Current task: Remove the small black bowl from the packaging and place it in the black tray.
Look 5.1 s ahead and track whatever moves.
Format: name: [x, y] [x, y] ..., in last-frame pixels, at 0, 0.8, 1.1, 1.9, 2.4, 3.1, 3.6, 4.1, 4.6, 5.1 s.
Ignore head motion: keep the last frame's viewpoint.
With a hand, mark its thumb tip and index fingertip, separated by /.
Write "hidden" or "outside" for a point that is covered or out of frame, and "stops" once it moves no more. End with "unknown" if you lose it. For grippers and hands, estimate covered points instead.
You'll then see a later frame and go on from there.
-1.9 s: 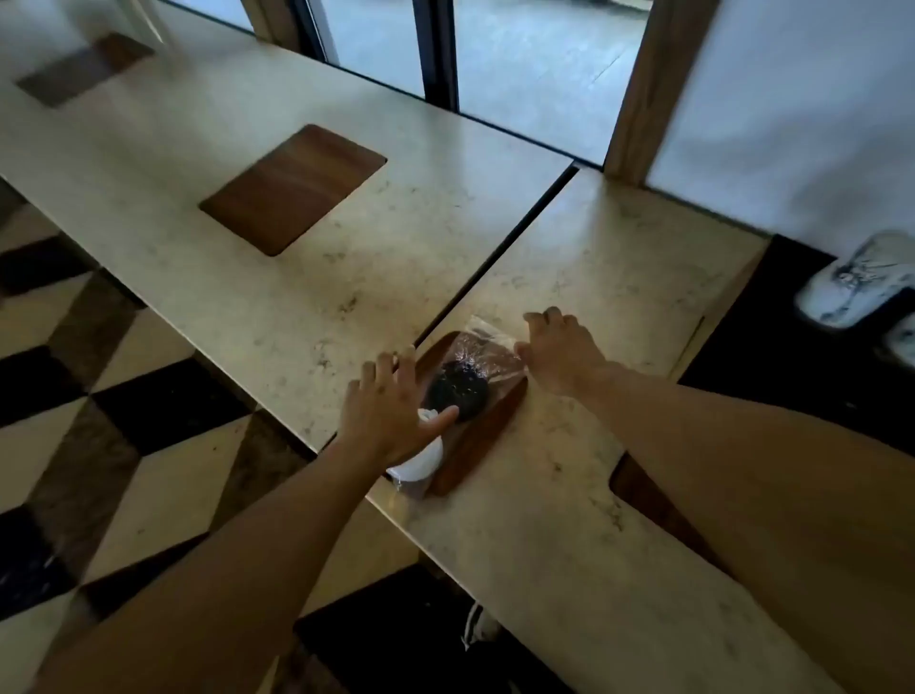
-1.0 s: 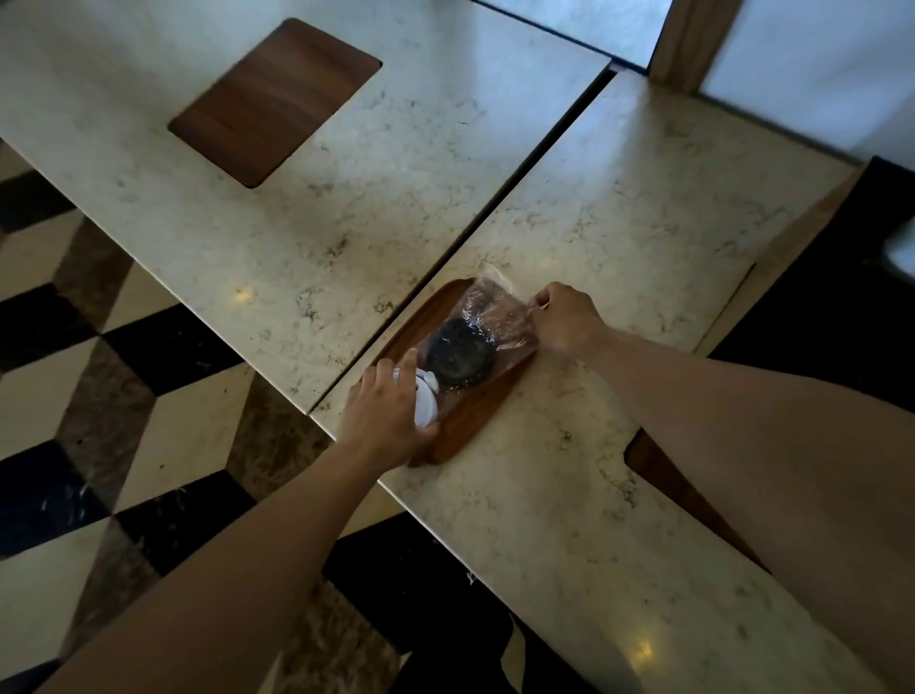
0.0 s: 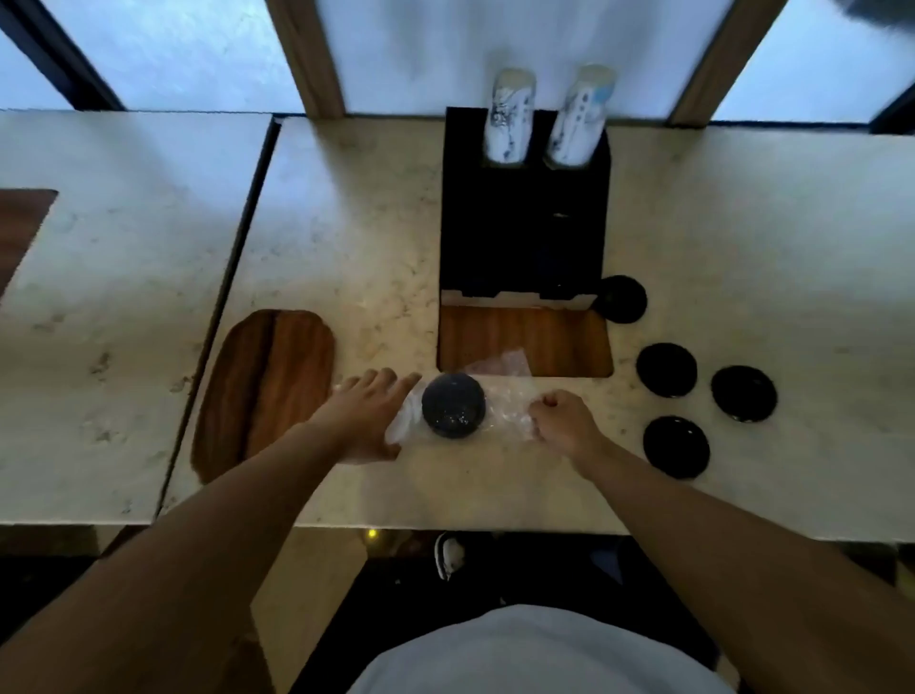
clear plastic bag: [460, 408] [510, 409] [536, 408] [538, 412] [540, 412] [533, 409] [497, 407] [493, 405] stops
small black bowl: [453, 405] [512, 403] [528, 395] [528, 395] [528, 395] [528, 395] [528, 395] [505, 393] [506, 388] [544, 382]
small white bowl: [400, 422] [480, 415] [444, 375] stops
left hand: [406, 452]/[417, 367] [472, 447]/[469, 361] [532, 422]/[508, 361] [539, 418]/[517, 371] [538, 419]/[518, 373] [539, 425]/[514, 352] [493, 446]/[467, 363] [484, 439]/[464, 379] [481, 430]/[463, 379] [484, 422]/[462, 379]
right hand: [536, 408]/[534, 413] [575, 411]/[582, 408] [557, 392]/[572, 395] [565, 398]/[573, 407] [603, 398]/[607, 401] [579, 397]/[563, 400] [546, 401]/[536, 398] [520, 396]/[519, 397] [514, 394]/[517, 388] [552, 382]/[559, 379]

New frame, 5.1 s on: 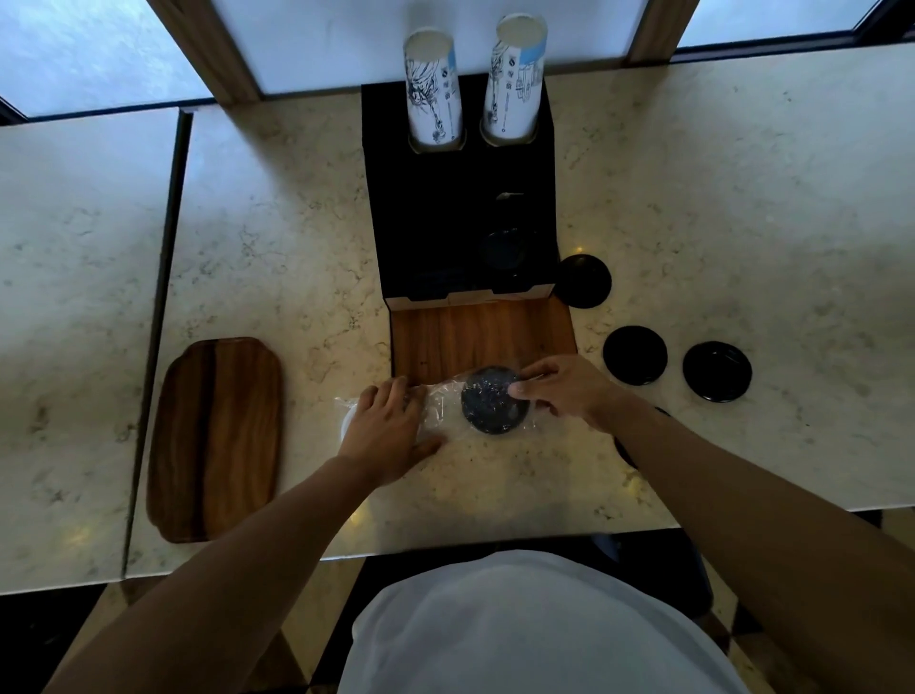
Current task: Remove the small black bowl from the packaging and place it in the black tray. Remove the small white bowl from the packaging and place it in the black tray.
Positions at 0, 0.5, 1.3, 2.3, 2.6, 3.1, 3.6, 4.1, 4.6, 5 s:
small black bowl: [495, 399] [561, 365] [518, 236] [495, 233] [497, 235] [498, 236] [505, 239] stops
small white bowl: [349, 422] [349, 422] [349, 422] [349, 422] [349, 422] [349, 422] [349, 422] [349, 422] [369, 425] [384, 427]
left hand: [444, 437]/[420, 390] [456, 452]/[417, 375] [461, 395]/[426, 339] [454, 392]/[422, 351] [454, 391]/[422, 351] [453, 393]/[421, 356] [452, 392]/[422, 356] [451, 393]/[420, 355] [439, 400]/[413, 366] [421, 443]/[382, 378]
right hand: [509, 390]/[518, 384] [572, 338]/[567, 329] [537, 214]/[541, 223] [519, 222]/[519, 214] [521, 223]/[517, 210] [485, 271]/[520, 207] [489, 274]/[525, 207] [529, 279]/[544, 258] [554, 388]/[543, 388] [494, 406]/[479, 408]

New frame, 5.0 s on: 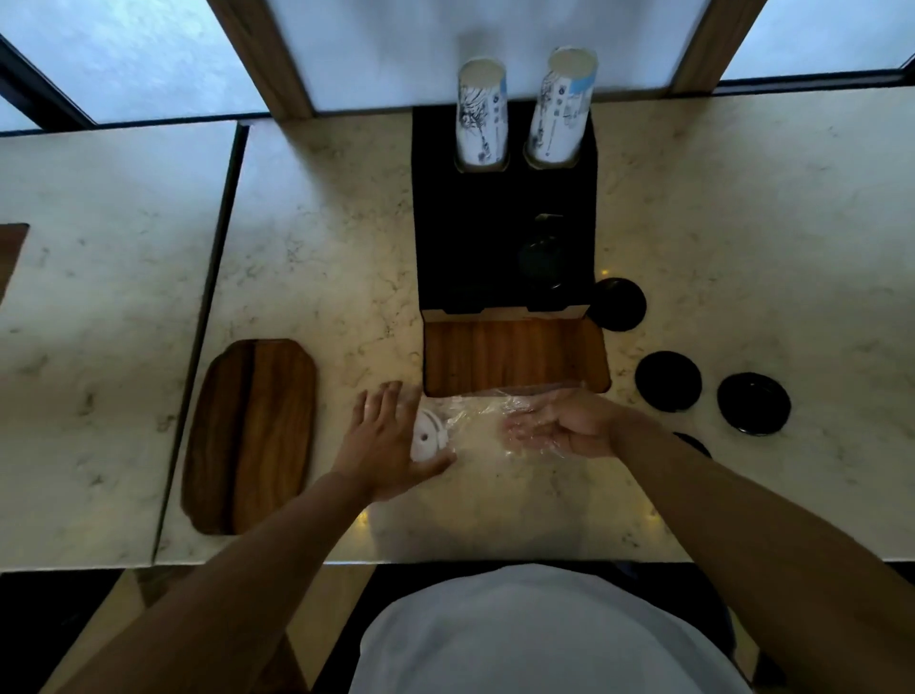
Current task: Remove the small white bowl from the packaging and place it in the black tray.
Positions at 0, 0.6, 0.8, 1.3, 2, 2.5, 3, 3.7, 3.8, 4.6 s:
clear plastic bag: [479, 426] [460, 438] [462, 437] [461, 434] [468, 443] [482, 443] [486, 435] [469, 432] [465, 426] [428, 405]
small white bowl: [425, 435] [405, 445] [403, 442] [417, 436] [460, 442] [571, 430] [577, 421] [579, 346] [547, 322] [460, 270]
left hand: [450, 454]/[415, 387] [410, 489]/[385, 403] [405, 489]/[380, 405] [410, 474]/[388, 413] [427, 480]/[380, 417] [432, 491]/[382, 415] [455, 454]/[420, 398] [444, 465]/[448, 436] [442, 460]/[445, 431] [407, 445]/[412, 414]
right hand: [525, 423]/[509, 424] [475, 433]/[454, 435] [477, 433]/[455, 439] [458, 435]/[449, 440] [509, 431]/[510, 433] [594, 416]/[603, 435] [589, 412]/[604, 428] [599, 342]/[599, 348] [569, 325]/[570, 328] [476, 265]/[508, 264]

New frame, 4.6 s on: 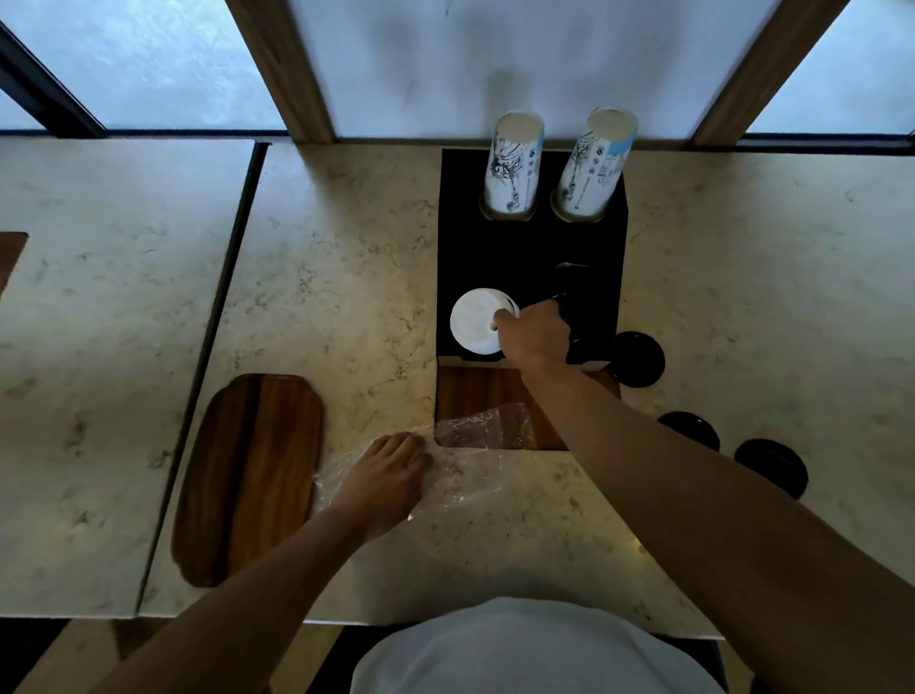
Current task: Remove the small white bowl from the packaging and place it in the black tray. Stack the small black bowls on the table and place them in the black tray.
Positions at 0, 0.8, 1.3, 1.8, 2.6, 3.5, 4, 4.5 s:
clear plastic bag: [440, 458] [461, 462] stops
small black bowl: hidden hidden hidden hidden hidden [744, 552] [745, 538] [752, 521]
left hand: [414, 496]/[420, 463] [463, 313]/[453, 310] [465, 311]/[474, 320] [459, 278]/[479, 306] [501, 329]/[505, 342] [652, 506]/[653, 505] [671, 496]/[671, 488] [682, 478]/[676, 475]

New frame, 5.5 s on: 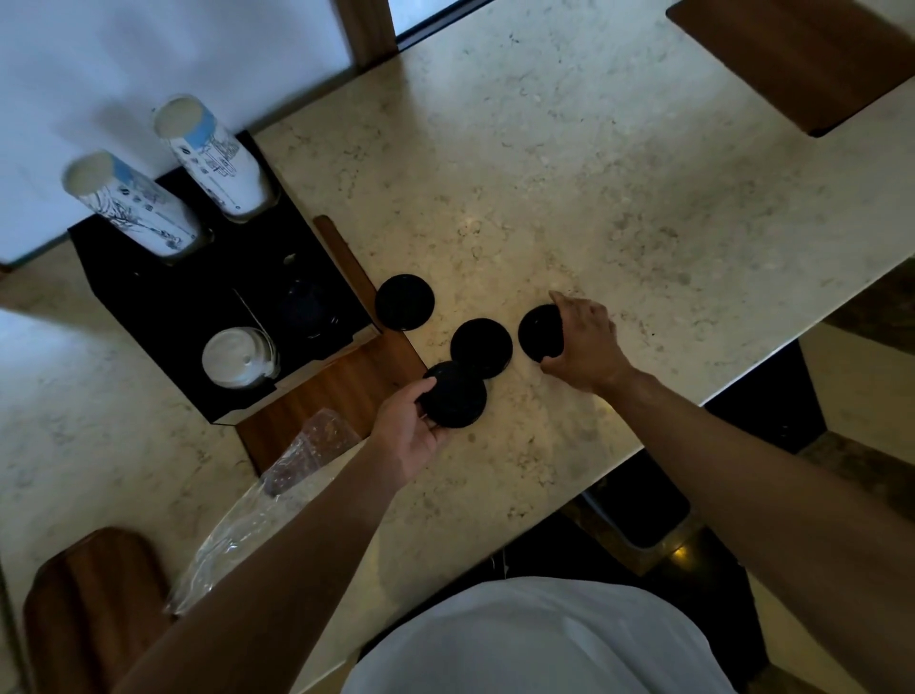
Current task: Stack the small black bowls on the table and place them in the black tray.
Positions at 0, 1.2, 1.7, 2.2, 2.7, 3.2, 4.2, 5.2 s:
small black bowl: [452, 393] [436, 422] hidden hidden hidden hidden hidden hidden
small black bowl: [543, 332] [442, 403] [446, 414] [418, 423] [403, 412] hidden hidden hidden
small black bowl: [480, 348] [480, 348] [480, 348] [476, 346] [443, 363] [415, 398] [398, 411] [376, 421]
left hand: [435, 383]/[439, 384] [434, 410]/[439, 396] [439, 423]/[438, 406] [415, 423]/[410, 408] [405, 412]/[397, 398] [382, 385]/[416, 387] [384, 408]/[390, 398] [335, 394]/[362, 405]
right hand: [540, 360]/[558, 294] [448, 404]/[460, 373] [457, 393]/[457, 389] [469, 366]/[487, 314] [420, 388]/[454, 339] [388, 421]/[437, 364] [405, 381]/[401, 384] [396, 361]/[424, 278]

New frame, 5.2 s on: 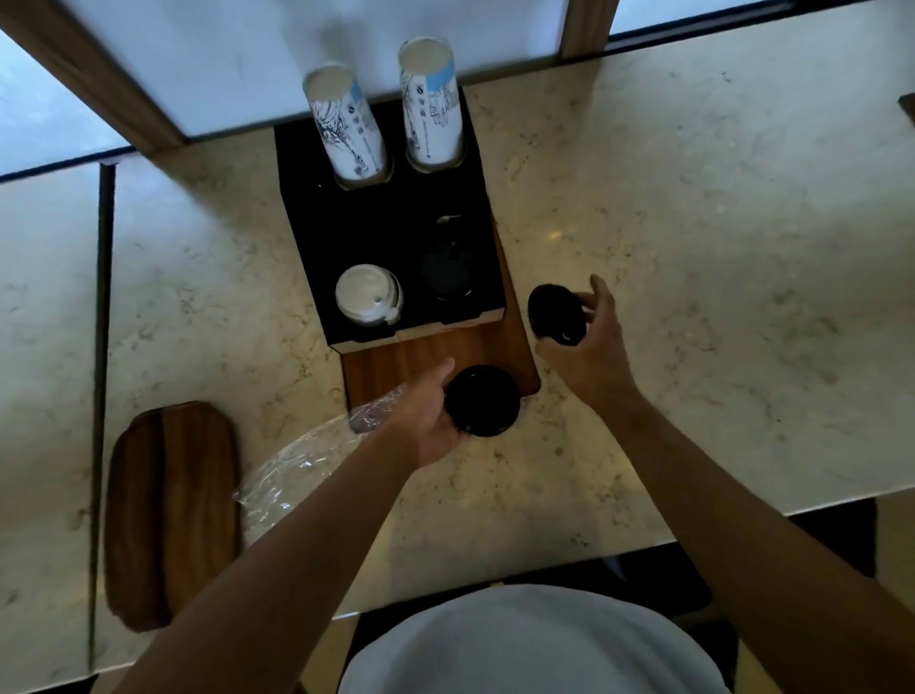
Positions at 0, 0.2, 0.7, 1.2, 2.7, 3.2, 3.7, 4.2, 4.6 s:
clear plastic bag: [307, 461] [307, 461] [307, 461] [307, 461] [307, 461] [307, 461] [307, 461] [307, 461] [368, 452]
small black bowl: [482, 401] [480, 419] hidden hidden hidden hidden hidden hidden hidden
small black bowl: [556, 313] [508, 396] [503, 408] [492, 412] [451, 256] stops
left hand: [458, 361]/[476, 381] [463, 351]/[492, 387] [504, 410]/[509, 390] [492, 414]/[498, 393] [425, 277]/[427, 285] [431, 282]/[432, 291] [432, 280]/[431, 290] [403, 280]/[413, 299] [332, 396]/[338, 416]
right hand: [529, 353]/[582, 283] [520, 440]/[526, 321] [523, 412]/[527, 337] [512, 400]/[508, 382] [469, 251]/[481, 231] [466, 262]/[475, 243] [469, 259]/[476, 238] [479, 265]/[488, 252] [445, 417]/[453, 451]

